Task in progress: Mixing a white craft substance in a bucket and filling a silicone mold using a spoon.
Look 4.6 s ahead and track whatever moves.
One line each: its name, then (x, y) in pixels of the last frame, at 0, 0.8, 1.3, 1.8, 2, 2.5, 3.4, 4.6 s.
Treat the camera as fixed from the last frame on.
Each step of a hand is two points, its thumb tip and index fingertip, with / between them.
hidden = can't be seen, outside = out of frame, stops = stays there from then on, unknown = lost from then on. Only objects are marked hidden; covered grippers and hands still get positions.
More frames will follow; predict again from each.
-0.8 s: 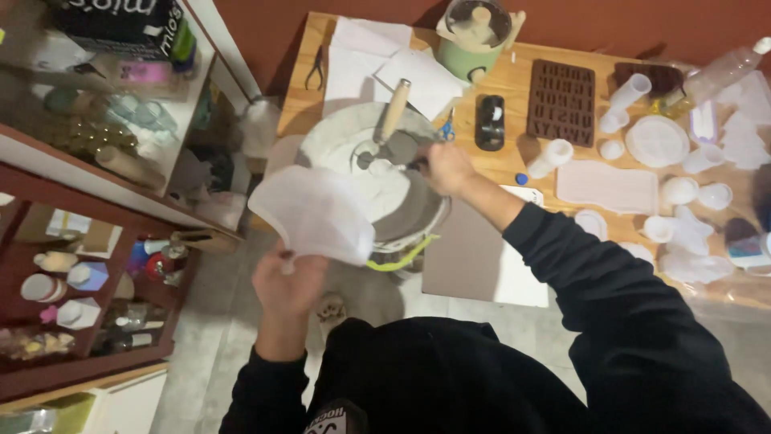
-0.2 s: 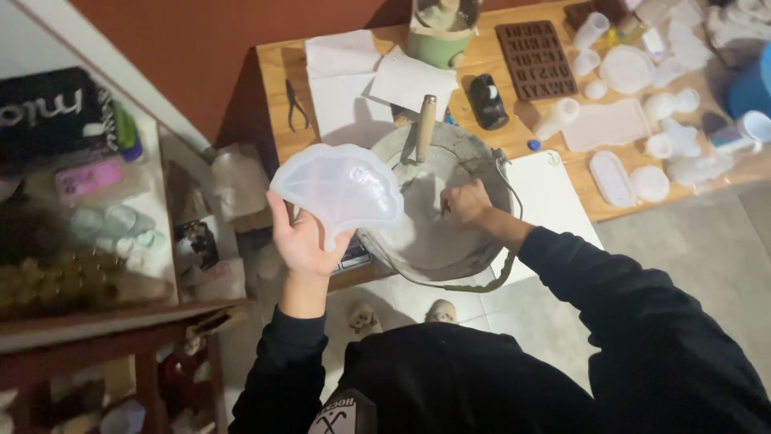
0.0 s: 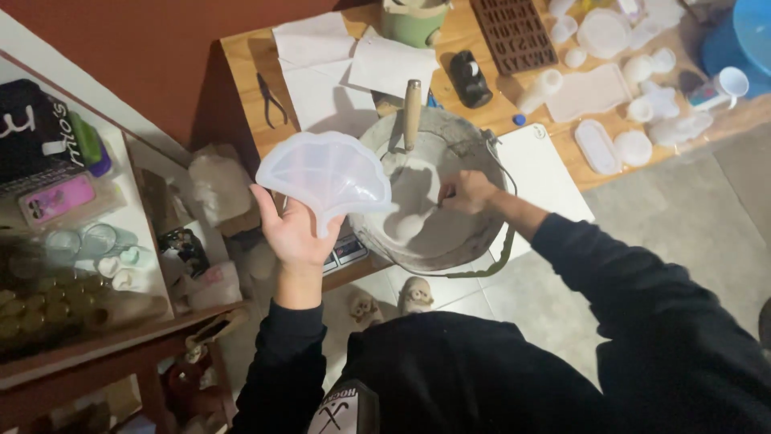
translucent fan-shaped silicone mold: (325, 176) (383, 169) (426, 165) (434, 159) (438, 158) (443, 160) (436, 142) (393, 144)
black-handled metal spoon: (430, 211) (557, 131) (476, 122) (467, 127) (469, 130) (479, 134) (523, 148) (524, 114)
left hand: (251, 187)/(307, 149) (366, 191)/(377, 160) (404, 191)/(418, 140) (406, 188)/(423, 133) (406, 174)/(430, 134) (414, 162)/(438, 141) (392, 165)/(421, 129) (352, 161)/(377, 124)
right hand: (446, 205)/(443, 199) (597, 124)/(584, 117) (506, 105)/(500, 95) (491, 124)/(479, 116) (496, 126)/(483, 115) (509, 121)/(496, 110) (563, 146)/(566, 148) (555, 123)/(549, 115)

